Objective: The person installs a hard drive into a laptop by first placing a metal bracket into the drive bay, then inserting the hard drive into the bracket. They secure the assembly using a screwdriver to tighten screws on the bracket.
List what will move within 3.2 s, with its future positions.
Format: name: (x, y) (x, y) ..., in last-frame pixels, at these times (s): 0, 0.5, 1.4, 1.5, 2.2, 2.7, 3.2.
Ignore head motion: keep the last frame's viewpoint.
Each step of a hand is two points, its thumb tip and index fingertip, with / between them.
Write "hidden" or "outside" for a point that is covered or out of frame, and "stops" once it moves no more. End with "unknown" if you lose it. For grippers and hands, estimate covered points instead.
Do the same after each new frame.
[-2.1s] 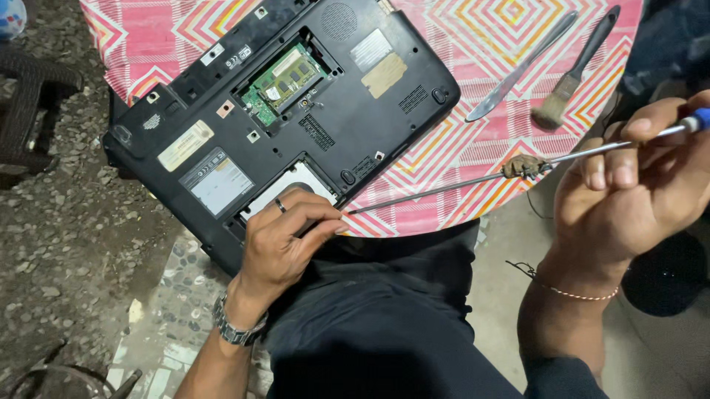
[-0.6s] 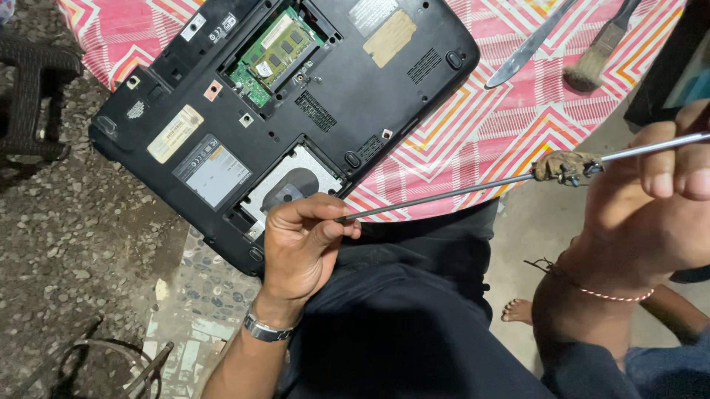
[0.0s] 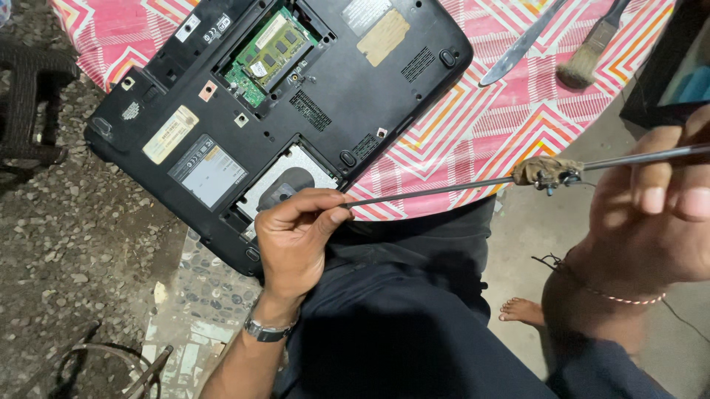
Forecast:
long screwdriver with blue and white handle: (548, 173) (504, 142) hidden hidden (235, 16) (270, 19) (290, 17)
left hand: (346, 212)/(339, 201) (338, 194)/(340, 188) (309, 202)/(345, 175) (309, 202)/(343, 176) (323, 197)/(334, 180) (327, 193)/(333, 180) (332, 194)/(335, 175)
right hand: (702, 162)/(702, 202) outside/(658, 90) unknown

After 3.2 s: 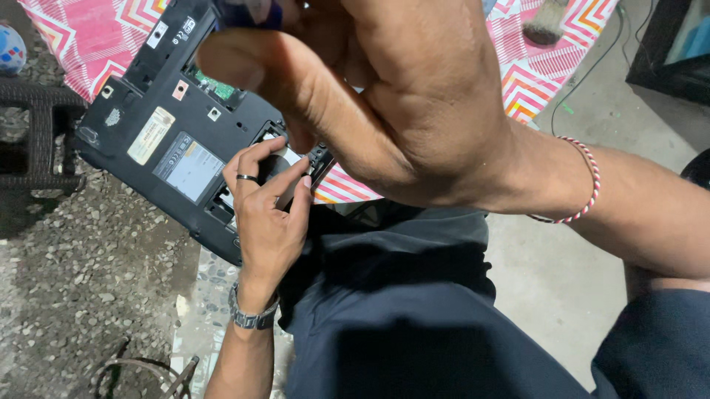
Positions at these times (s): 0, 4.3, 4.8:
left hand: (307, 178)/(308, 160) (312, 168)/(319, 160) (301, 173)/(294, 135)

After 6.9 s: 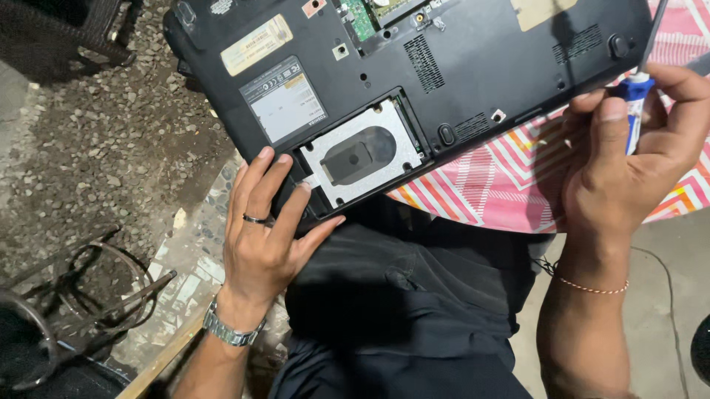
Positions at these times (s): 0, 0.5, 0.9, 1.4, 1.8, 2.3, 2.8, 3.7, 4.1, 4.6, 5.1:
long screwdriver with blue and white handle: (650, 44) (644, 43) (644, 38) (652, 44) (654, 52) (647, 55) (642, 66) (642, 55) (643, 41) (642, 49) (638, 61)
black laptop: (399, 61) (401, 62) (396, 61) (398, 58) (399, 60) (401, 68) (405, 69) (410, 59) (410, 55) (414, 55) (415, 62)
left hand: (341, 216)/(306, 191) (339, 218)/(312, 194) (339, 217)/(303, 191) (339, 217)/(291, 192) (339, 215)/(310, 191) (331, 217)/(311, 186) (334, 211)/(317, 178) (356, 225)/(321, 188) (317, 193)/(305, 178) (313, 192)/(305, 182) (312, 187)/(312, 178)

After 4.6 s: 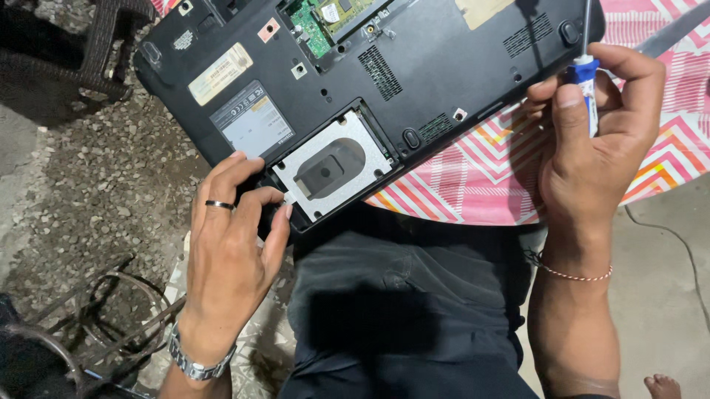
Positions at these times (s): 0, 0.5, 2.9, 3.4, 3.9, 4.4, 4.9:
long screwdriver with blue and white handle: (586, 33) (584, 46) hidden (575, 74) (586, 60) outside outside
black laptop: (361, 67) (361, 73) (336, 159) (359, 102) (359, 79) (361, 82) (349, 55)
left hand: (287, 206)/(279, 198) (285, 202)/(284, 194) (325, 222)/(298, 194) (315, 235)/(289, 208) (312, 241)/(286, 200) (311, 244)/(285, 197) (323, 249)/(298, 200)

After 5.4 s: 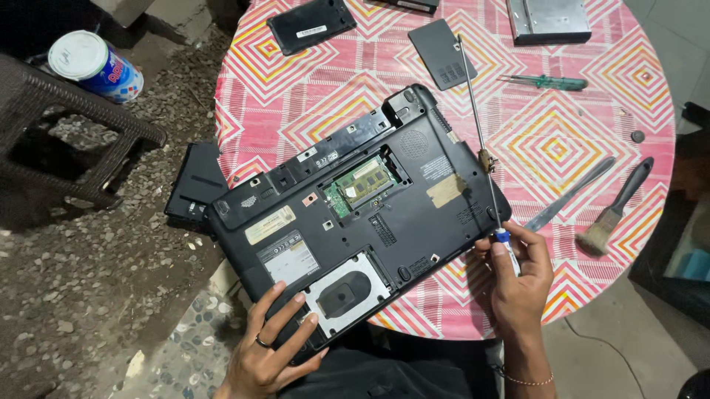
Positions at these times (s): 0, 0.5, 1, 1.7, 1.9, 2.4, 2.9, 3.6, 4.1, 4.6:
long screwdriver with blue and white handle: (486, 161) (491, 159) (487, 160) (493, 159) (491, 170) (497, 185) (509, 190) (543, 164) (538, 149) (536, 146)
black drive bay cover with white label: (311, 24) (311, 24) (311, 24) (311, 24) (311, 24) (314, 15) outside (307, 27) (307, 27) hidden
left hand: (326, 350)/(314, 320) (326, 348)/(314, 315) (333, 360)/(302, 317) (253, 300)/(242, 280) (230, 201)/(229, 213) (296, 60)/(279, 10) outside (213, 249)/(213, 239) (231, 189)/(238, 174) (242, 231)/(238, 224)
right hand: (498, 241)/(504, 228) (501, 241)/(508, 226) (501, 240)/(509, 229) (498, 241)/(509, 223) (496, 244)/(507, 224) (497, 252)/(509, 236) (503, 259)/(515, 242) (519, 239)/(529, 231) (517, 231)/(527, 222) (516, 226)/(527, 221)

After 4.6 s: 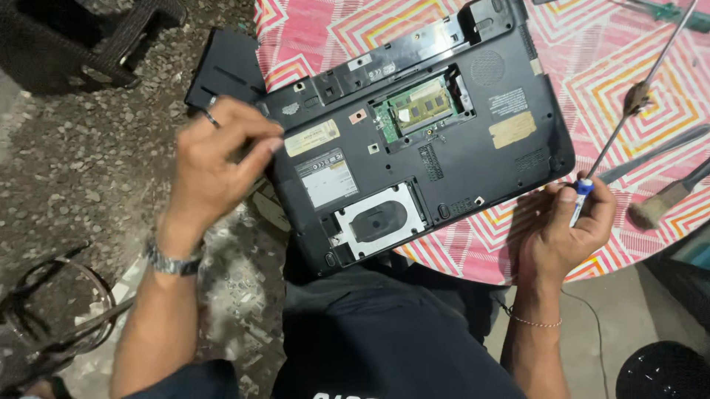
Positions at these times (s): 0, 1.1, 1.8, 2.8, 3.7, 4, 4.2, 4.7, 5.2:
long screwdriver with blue and white handle: (636, 98) (607, 160) (603, 164) (600, 176) (339, 207) (343, 203) (353, 199) (360, 196) (365, 194)
black laptop: (413, 139) (413, 139) (414, 149) (413, 152) (407, 152) (408, 154) stops
left hand: (282, 136)/(278, 128) (334, 264)/(332, 250) (332, 239)/(345, 237) (339, 237)/(341, 234) (331, 246)/(343, 244) (332, 242)/(339, 234) (333, 241)/(333, 235) (337, 235)/(336, 240) (331, 235)/(331, 237)
right hand: (573, 186)/(588, 182) (577, 187)/(590, 184) (577, 187)/(591, 183) (582, 188)/(600, 179) (389, 279)/(388, 263) (383, 274)/(380, 255) (385, 270)/(381, 253) stops

